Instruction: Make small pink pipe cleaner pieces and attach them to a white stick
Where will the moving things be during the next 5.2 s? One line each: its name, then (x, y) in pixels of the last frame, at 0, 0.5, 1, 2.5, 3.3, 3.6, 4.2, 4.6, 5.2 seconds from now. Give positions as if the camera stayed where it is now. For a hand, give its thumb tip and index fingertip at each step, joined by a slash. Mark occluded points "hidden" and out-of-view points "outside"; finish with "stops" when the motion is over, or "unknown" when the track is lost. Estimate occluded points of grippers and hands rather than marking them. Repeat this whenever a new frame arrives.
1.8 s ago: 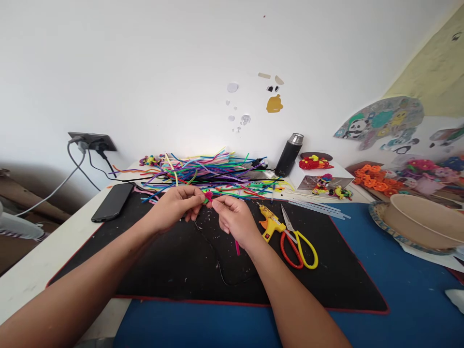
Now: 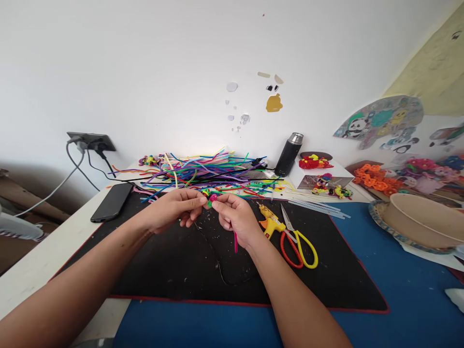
left hand: (210, 200)/(201, 211) (214, 201)/(206, 210) (211, 197)/(199, 206) (214, 205)/(206, 216) (208, 198)/(201, 204) (209, 198)/(203, 206) (206, 207)/(204, 213) (207, 208)/(205, 214) (216, 203)/(214, 205)

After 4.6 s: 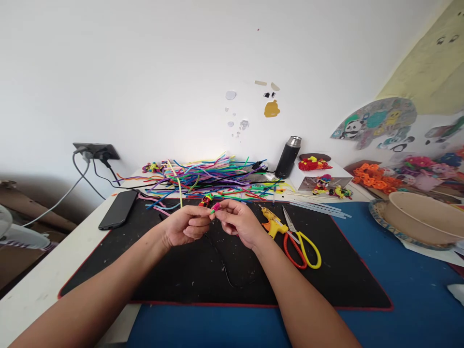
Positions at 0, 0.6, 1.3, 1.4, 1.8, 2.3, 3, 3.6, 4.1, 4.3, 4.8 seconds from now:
left hand: (212, 212)/(210, 218) (220, 208)/(218, 209) (220, 207)/(215, 208) (220, 204)/(213, 210) (217, 200)/(204, 210) (218, 199)/(206, 210) (216, 203)/(201, 211) (217, 208)/(206, 213) (215, 204)/(217, 203) (219, 210)/(215, 211) (214, 208)/(211, 209)

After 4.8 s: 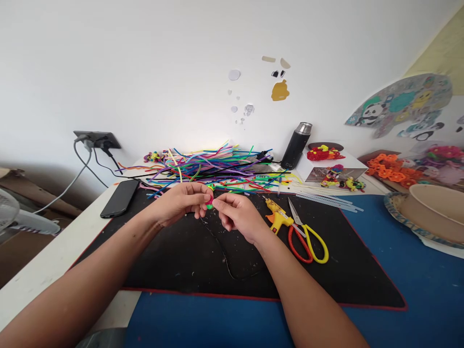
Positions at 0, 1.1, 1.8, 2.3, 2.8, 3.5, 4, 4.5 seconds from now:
pink and green pipe cleaner piece: (210, 200) (214, 200) (217, 193) (216, 193) (215, 198) stops
right hand: (211, 200)/(214, 210) (218, 193)/(221, 203) (216, 193)/(218, 207) (212, 201)/(210, 211) (215, 205)/(215, 215) (221, 200)/(218, 208) (222, 197)/(220, 205) (221, 194)/(220, 206)

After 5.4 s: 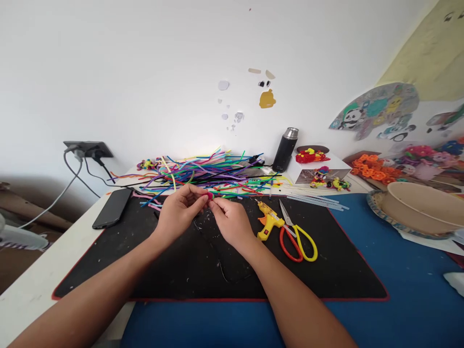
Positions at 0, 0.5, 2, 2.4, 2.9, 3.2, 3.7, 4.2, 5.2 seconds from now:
pink and green pipe cleaner piece: (210, 196) (210, 204) (207, 203) (205, 204) (206, 203) (207, 206) (206, 206) (204, 204) (207, 209)
left hand: (209, 201)/(204, 200) (207, 204)/(207, 203) (214, 209)/(211, 201) (212, 210)/(212, 204) (212, 207)/(211, 202) (207, 204)/(209, 201) (210, 207)/(211, 203) (209, 208)/(208, 203) (213, 214)/(210, 210)

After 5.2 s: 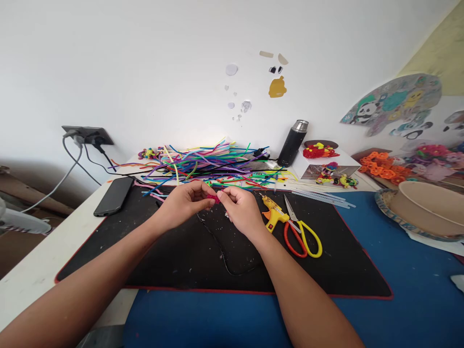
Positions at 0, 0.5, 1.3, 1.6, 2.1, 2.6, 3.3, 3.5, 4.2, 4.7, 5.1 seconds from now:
pink and green pipe cleaner piece: (212, 197) (213, 191) (213, 190) (210, 189) (211, 188) (208, 182) (207, 190) (206, 195) (211, 198) (211, 203) (216, 203)
red and yellow scissors: (298, 229) (298, 229) (298, 229) (298, 229) (298, 229) (298, 229) (294, 231) (294, 230) (315, 252) (317, 229) (365, 272)
left hand: (218, 202)/(215, 198) (215, 194)/(209, 191) (220, 197)/(214, 192) (219, 195)/(211, 192) (215, 191)/(211, 187) (205, 184)/(204, 182) (212, 194)/(210, 192) (212, 198)/(211, 195) (215, 203)/(214, 199) (217, 206)/(215, 203) (220, 208)/(220, 203)
right hand: (218, 192)/(219, 201) (218, 192)/(217, 197) (218, 189)/(220, 196) (219, 188)/(218, 194) (220, 187)/(220, 193) (217, 190)/(219, 196) (295, 240)/(298, 232) (298, 243)/(298, 232) (313, 249)/(314, 245) (326, 248)/(323, 235) (362, 270)/(361, 270)

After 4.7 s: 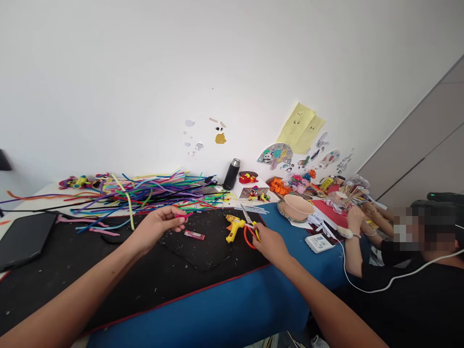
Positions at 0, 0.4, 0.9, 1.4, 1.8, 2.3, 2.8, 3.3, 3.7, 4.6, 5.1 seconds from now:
pink and green pipe cleaner piece: (183, 218) (186, 218) (181, 217) (181, 218) (184, 218) (182, 210) (156, 194) (158, 199) (164, 204) (168, 209) (169, 210)
red and yellow scissors: (250, 228) (273, 245) (227, 243) (202, 246) (196, 239) (192, 229) (194, 223) (190, 231) (187, 237) (189, 238) (190, 240)
left hand: (189, 218)/(184, 219) (190, 220)/(187, 219) (186, 218)/(182, 216) (186, 218)/(182, 218) (186, 219)/(184, 218) (186, 212)/(182, 212) (165, 196)/(159, 194) (168, 199)/(159, 197) (173, 207)/(165, 204) (177, 214)/(170, 210) (178, 215)/(171, 211)
right hand: (256, 239)/(254, 232) (272, 245)/(272, 246) (229, 246)/(224, 242) (202, 248)/(202, 252) (191, 249)/(195, 250) (192, 230)/(191, 235) (195, 216)/(182, 219) (188, 227)/(177, 231) (178, 235)/(172, 237) (177, 236)/(175, 239) (177, 237)/(177, 244)

